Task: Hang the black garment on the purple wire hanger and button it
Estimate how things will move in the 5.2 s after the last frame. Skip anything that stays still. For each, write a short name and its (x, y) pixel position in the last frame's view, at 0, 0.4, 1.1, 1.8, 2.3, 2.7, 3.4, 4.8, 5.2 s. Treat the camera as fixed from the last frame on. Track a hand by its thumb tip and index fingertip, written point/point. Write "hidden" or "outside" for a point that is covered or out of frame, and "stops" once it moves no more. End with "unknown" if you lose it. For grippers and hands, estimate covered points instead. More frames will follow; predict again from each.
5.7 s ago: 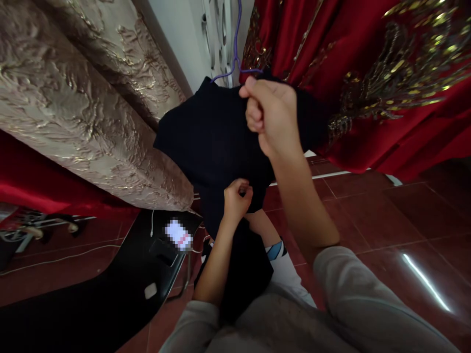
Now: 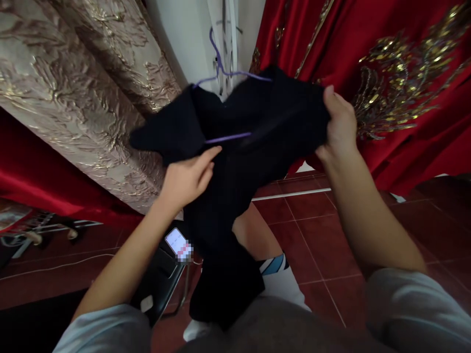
black garment: (228, 186) (232, 193) (231, 200) (220, 184) (235, 198) (224, 200) (223, 230) (219, 206) (229, 193)
purple wire hanger: (222, 83) (226, 105) (224, 112) (224, 112) (224, 112) (224, 112) (224, 112) hidden (232, 98)
left hand: (209, 169)/(217, 152) (219, 175)/(219, 167) (225, 199)/(213, 192) (241, 198)/(241, 200) (238, 153)/(238, 143) (154, 120)/(166, 123) (232, 171)/(237, 163) unknown
right hand: (326, 86)/(314, 95) (313, 127)/(325, 121) (245, 198)/(249, 214) (248, 128)/(246, 149) (246, 136)/(247, 154) (233, 169)/(240, 178) (232, 187)/(233, 188) (265, 147)/(273, 151) (318, 129)/(311, 108)

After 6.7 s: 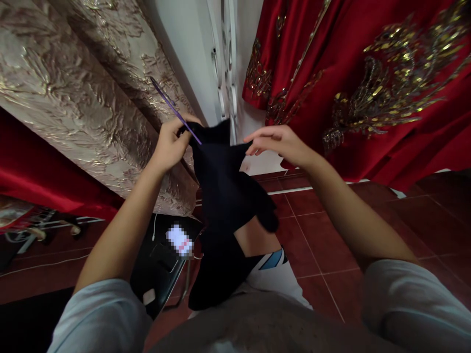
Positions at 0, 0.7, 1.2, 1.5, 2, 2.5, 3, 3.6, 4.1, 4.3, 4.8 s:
black garment: (221, 206) (169, 217) (215, 152) (212, 153) (232, 189) (239, 213) (240, 214) (243, 208) (240, 197) (247, 194) (238, 205)
purple wire hanger: (180, 116) (219, 130) (264, 71) (235, 79) (237, 98) stops
left hand: (200, 126)/(201, 132) (240, 133)/(243, 143) unknown
right hand: (258, 139)/(244, 140) (237, 188)/(243, 143) (274, 138)/(291, 93) (276, 136)/(273, 83) (249, 165)/(254, 137) (243, 192)/(238, 177) (234, 191)/(232, 188) (233, 182)/(232, 174) (241, 207)/(237, 204) (243, 209)/(239, 208) (245, 211)/(246, 221)

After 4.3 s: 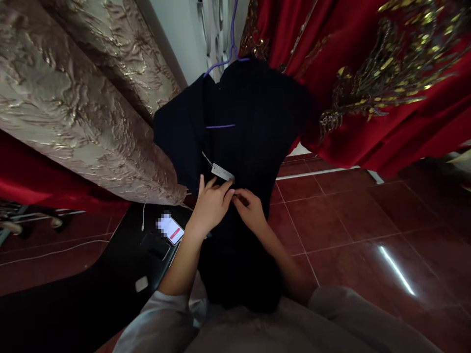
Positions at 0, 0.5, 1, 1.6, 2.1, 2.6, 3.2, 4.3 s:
black garment: (239, 181) (229, 193) (222, 200) (223, 180) (231, 188) (232, 197) (232, 228) (228, 198)
purple wire hanger: (230, 65) (230, 65) (230, 65) (230, 65) (230, 65) (230, 65) (230, 65) (240, 68)
left hand: (231, 192)/(235, 180) (222, 207)/(233, 212) (229, 217)/(230, 213) (244, 207)/(246, 210) (239, 87)/(228, 94) unknown
right hand: (235, 197)/(231, 196) (237, 199)/(238, 210) (229, 217)/(231, 226) (252, 70)/(242, 86) (243, 110)/(246, 123) (237, 169)/(240, 178) (238, 155)/(234, 166) (264, 118)/(278, 131)

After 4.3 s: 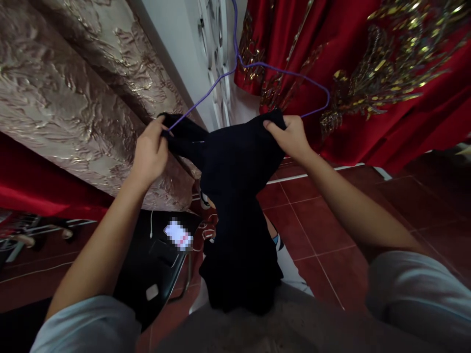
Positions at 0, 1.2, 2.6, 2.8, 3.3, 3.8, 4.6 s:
black garment: (235, 201) (247, 186) (236, 194) (230, 179) (239, 189) (234, 175) (233, 180)
purple wire hanger: (241, 78) (227, 65) (204, 87) (209, 44) (221, 73) (215, 77) (215, 77)
left hand: (171, 137)/(176, 135) (184, 97)/(184, 94) (180, 104)/(171, 88) (196, 140)/(204, 128) (226, 174)/(234, 172) (230, 183)/(240, 183) (233, 193)/(234, 191)
right hand: (266, 123)/(280, 134) (342, 71)/(294, 104) (299, 55)/(291, 70) (310, 42)/(302, 59) (286, 86)/(287, 58) (247, 179)/(245, 191) (235, 193)/(239, 189)

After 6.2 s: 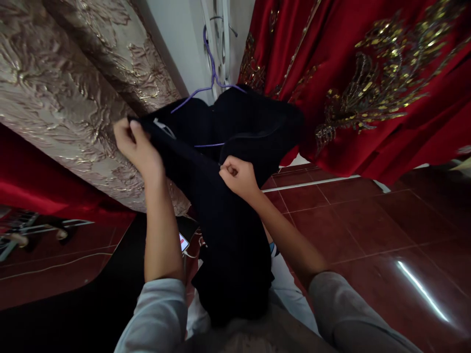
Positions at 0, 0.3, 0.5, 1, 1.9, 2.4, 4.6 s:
black garment: (224, 201) (224, 207) (233, 224) (231, 238) (230, 226) (233, 230) (234, 187)
right hand: (222, 169)/(227, 176) (238, 191)/(236, 196) (243, 193)/(244, 186) (235, 158)/(244, 168) (233, 137)/(230, 139) (254, 139)/(259, 147) (304, 96)/(272, 126)

